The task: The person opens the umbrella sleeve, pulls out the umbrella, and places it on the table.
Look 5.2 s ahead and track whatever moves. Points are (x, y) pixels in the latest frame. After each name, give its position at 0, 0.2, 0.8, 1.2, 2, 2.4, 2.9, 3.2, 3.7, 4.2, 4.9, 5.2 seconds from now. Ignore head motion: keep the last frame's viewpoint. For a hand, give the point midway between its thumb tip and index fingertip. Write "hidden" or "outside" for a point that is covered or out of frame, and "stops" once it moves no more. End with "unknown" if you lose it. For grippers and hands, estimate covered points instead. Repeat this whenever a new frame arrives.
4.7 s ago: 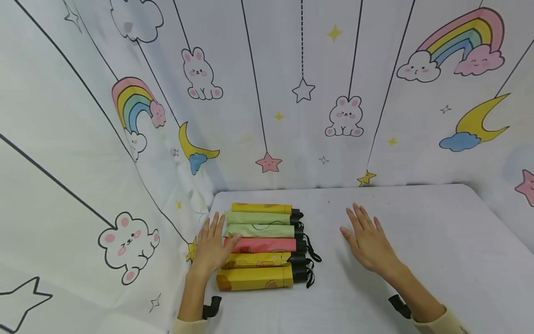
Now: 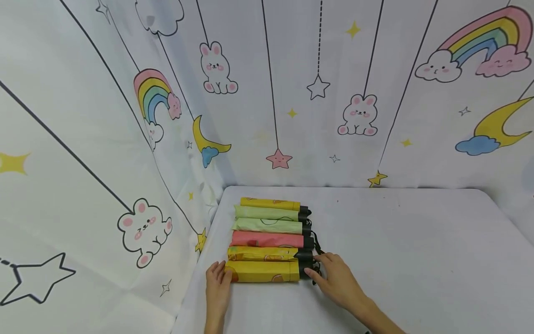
left hand: (223, 265) (222, 267) (222, 268) (222, 268) (222, 274) (221, 274) (221, 276) (220, 276) (218, 275) (219, 274) (214, 274) (214, 273)
right hand: (311, 265) (311, 270) (312, 275) (311, 277) (310, 274) (307, 272) (304, 272) (305, 272) (305, 270) (306, 270) (310, 270) (312, 269)

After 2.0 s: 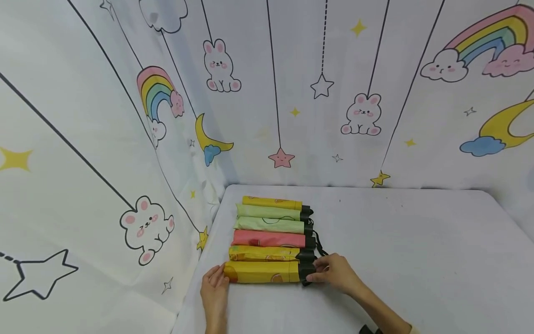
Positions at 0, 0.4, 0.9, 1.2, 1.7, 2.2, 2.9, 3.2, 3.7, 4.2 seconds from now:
right hand: (312, 274) (308, 272) (306, 272) (306, 271) (307, 270) (308, 270) (312, 270) (314, 269) (317, 269) (322, 269)

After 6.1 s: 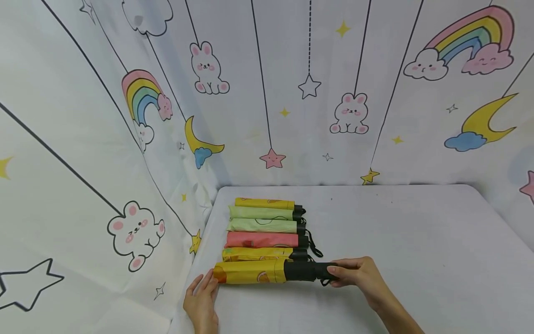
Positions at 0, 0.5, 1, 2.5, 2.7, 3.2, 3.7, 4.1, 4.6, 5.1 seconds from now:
black folded umbrella with yellow tip: (307, 271) (309, 272) (313, 272) (322, 272) (326, 274) (332, 274) (339, 278) (343, 280) (344, 286) (345, 289)
right hand: (330, 268) (335, 270) (340, 271) (364, 274) (369, 276) (382, 279) (389, 284) (396, 285) stops

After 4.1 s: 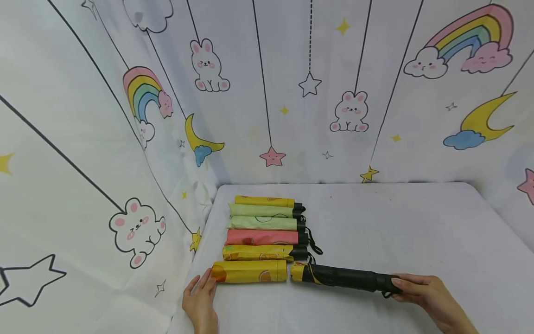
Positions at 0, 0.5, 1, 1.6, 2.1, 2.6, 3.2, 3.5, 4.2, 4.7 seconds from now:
left hand: (205, 276) (205, 276) (206, 275) (207, 274) (203, 273) (198, 268) (197, 255) (199, 253) (203, 250) (208, 248)
right hand: (395, 282) (396, 285) (393, 284) (390, 279) (386, 264) (377, 256) (363, 246) (354, 242) (335, 240) (320, 244)

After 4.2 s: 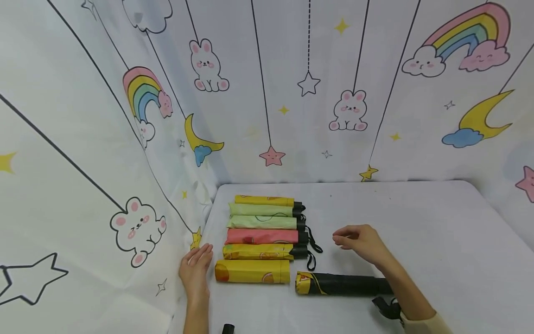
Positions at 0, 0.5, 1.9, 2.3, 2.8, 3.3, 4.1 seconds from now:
left hand: (204, 249) (208, 248) (217, 246) (219, 246) (220, 248) stops
right hand: (335, 238) (320, 242) (305, 250) (306, 251) (305, 251) (300, 249) (296, 249)

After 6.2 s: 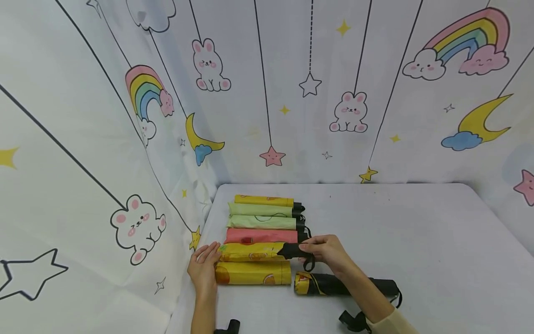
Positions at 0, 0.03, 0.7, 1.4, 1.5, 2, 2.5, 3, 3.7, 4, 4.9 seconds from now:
black folded umbrella with wrist loop: (292, 250) (292, 250) (294, 251) (296, 252) (297, 252) (299, 252) (302, 253) (304, 252) (307, 253) (308, 252) (312, 252)
right hand: (302, 246) (302, 246) (307, 247) (312, 249) (313, 249) (317, 250) (322, 250) (327, 250) (332, 250) (334, 250) (343, 250)

